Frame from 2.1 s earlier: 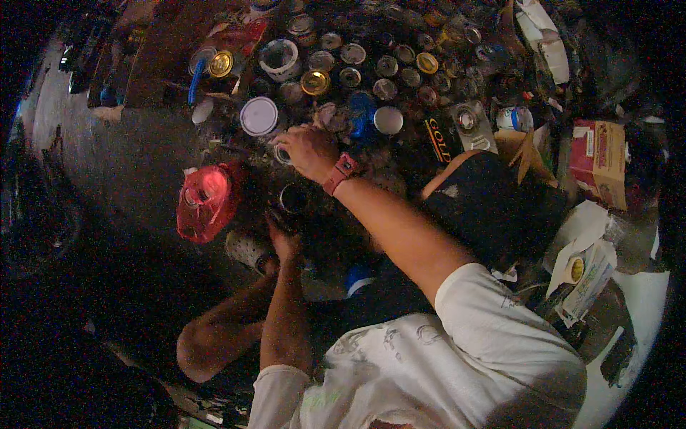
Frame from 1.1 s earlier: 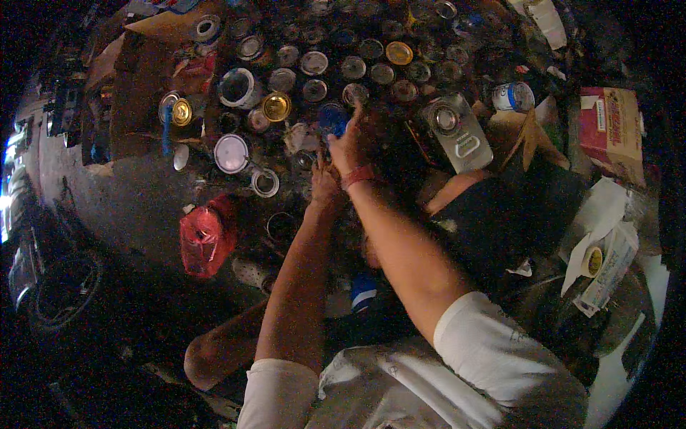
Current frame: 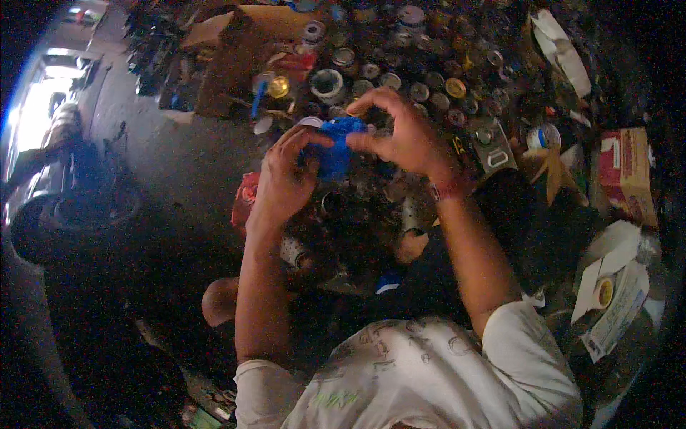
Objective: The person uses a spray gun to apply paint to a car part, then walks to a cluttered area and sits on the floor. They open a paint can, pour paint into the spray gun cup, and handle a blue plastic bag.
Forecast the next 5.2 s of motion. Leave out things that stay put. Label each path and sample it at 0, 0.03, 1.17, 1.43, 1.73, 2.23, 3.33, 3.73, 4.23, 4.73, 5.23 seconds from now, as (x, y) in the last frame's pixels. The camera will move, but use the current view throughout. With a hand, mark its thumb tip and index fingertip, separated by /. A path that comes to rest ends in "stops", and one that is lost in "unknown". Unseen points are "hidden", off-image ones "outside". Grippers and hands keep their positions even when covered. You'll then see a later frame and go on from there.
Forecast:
blue mesh strainer cloth: (337, 146) (331, 146) (250, 143) (269, 133) (268, 138) (274, 141) (293, 147) (299, 149) (297, 154) (289, 155) (343, 222)
left hand: (314, 154)/(328, 137) (307, 157)/(321, 139) (212, 158)/(212, 133) (219, 158)/(201, 127) (219, 147)/(206, 131) (226, 146)/(223, 129) (259, 167)/(243, 127) (266, 174)/(251, 134) (269, 189)/(243, 139) (247, 171)/(242, 153) (311, 224)/(316, 193)
right hand: (361, 119)/(363, 98) (355, 130)/(356, 107) (234, 145)/(241, 120) (247, 125)/(253, 110) (255, 119)/(265, 102) (269, 132)/(278, 123) (304, 137)/(289, 113) (311, 148)/(303, 108) (310, 161)/(307, 102) (301, 180)/(291, 119) (347, 220)/(347, 194)

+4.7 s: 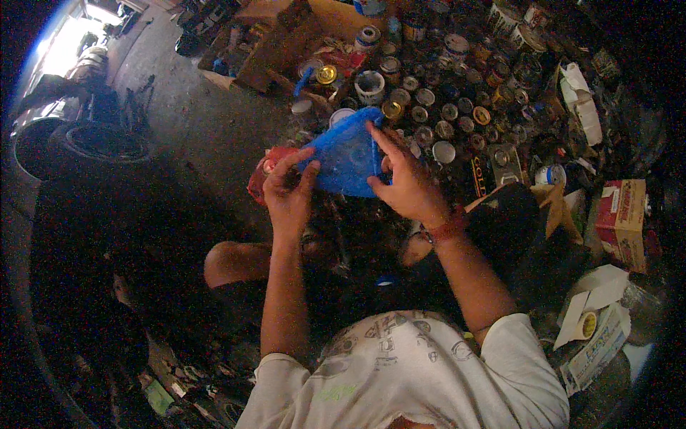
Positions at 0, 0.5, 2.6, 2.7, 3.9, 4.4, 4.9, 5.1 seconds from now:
blue mesh strainer cloth: (345, 157) (369, 222) (356, 189) (356, 189) (364, 162) stops
paint stirring stick: hidden (372, 141) (372, 141) (372, 141) (413, 121) (416, 117) (413, 118) (408, 121)
left hand: (316, 168)/(312, 149) (347, 224)/(354, 194) (354, 202)/(343, 176) (353, 202)/(342, 176) (360, 178)/(352, 144) (366, 173)/(357, 156) stops
right hand: (372, 183)/(370, 125) (376, 222)/(376, 197) (365, 205)/(360, 193) (364, 205)/(359, 192) (404, 121)/(405, 121) (408, 117)/(410, 118) stops

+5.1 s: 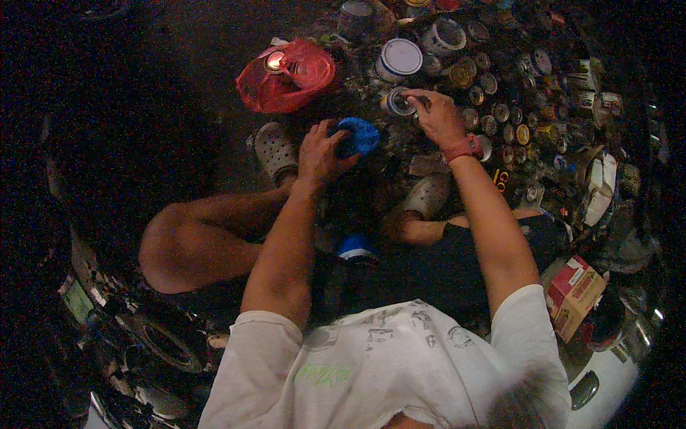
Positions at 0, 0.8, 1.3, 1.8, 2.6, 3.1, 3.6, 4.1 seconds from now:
blue mesh strainer cloth: (357, 136) (362, 136) (362, 136) (365, 135) (347, 142) (340, 140) (361, 108) (367, 94)
small open paint can: (400, 102) (400, 102) (400, 102) (400, 102) (400, 102) (386, 99) (384, 99) (379, 99)
paint stirring stick: (413, 100) (420, 94) (420, 96) (423, 90) (421, 98) hidden hidden hidden
left hand: (353, 155)/(347, 130) (357, 154)/(351, 120) (358, 153)/(352, 118) (359, 153)/(353, 118) (341, 161)/(335, 124) (338, 160)/(326, 115) (356, 132)/(351, 87) (365, 119)/(360, 75)
right hand: (412, 95)/(413, 93) (417, 94)/(416, 91) (419, 94)/(418, 89) (421, 94)/(419, 90) (389, 121)/(414, 105) (375, 114)/(398, 83) (394, 135)/(384, 78) (391, 131)/(383, 77)

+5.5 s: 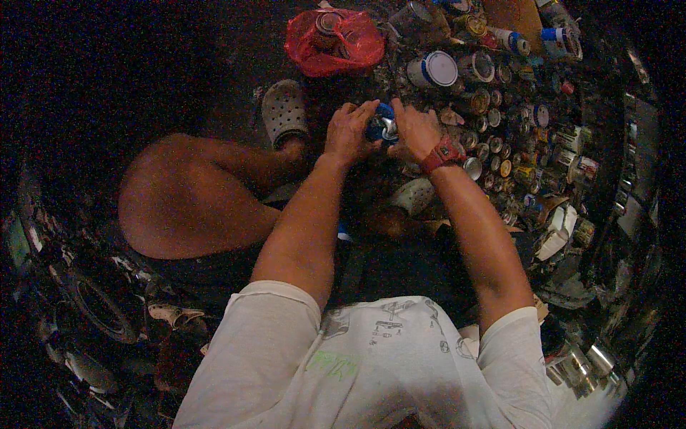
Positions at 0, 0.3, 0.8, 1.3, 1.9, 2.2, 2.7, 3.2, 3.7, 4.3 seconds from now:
blue mesh strainer cloth: (381, 118) (381, 118) (381, 119) (379, 120) (382, 120) (383, 121) (380, 121) (377, 122) (351, 138) (309, 184)
small open paint can: (392, 130) (393, 129) (393, 130) (390, 130) (393, 128) (395, 132) (390, 131) (391, 130) (404, 123) (371, 137)
paint stirring stick: hidden hidden hidden hidden hidden hidden hidden hidden (416, 119) (403, 138)
left hand: (375, 142)/(378, 101) (377, 143)/(379, 100) (377, 142)/(378, 100) (373, 141)/(376, 99) (377, 143)/(377, 99) (378, 143)/(377, 98) (376, 142)/(376, 97) (373, 142)/(374, 98) (343, 156)/(340, 116) (306, 197)/(295, 167)
right hand: (392, 141)/(396, 103) (395, 147)/(398, 100) (398, 152)/(400, 103) (394, 148)/(394, 109) (399, 117)/(400, 105) (402, 140)/(403, 105) (391, 124)/(395, 111) (395, 143)/(397, 105) (393, 133)/(421, 106) (351, 151)/(381, 137)

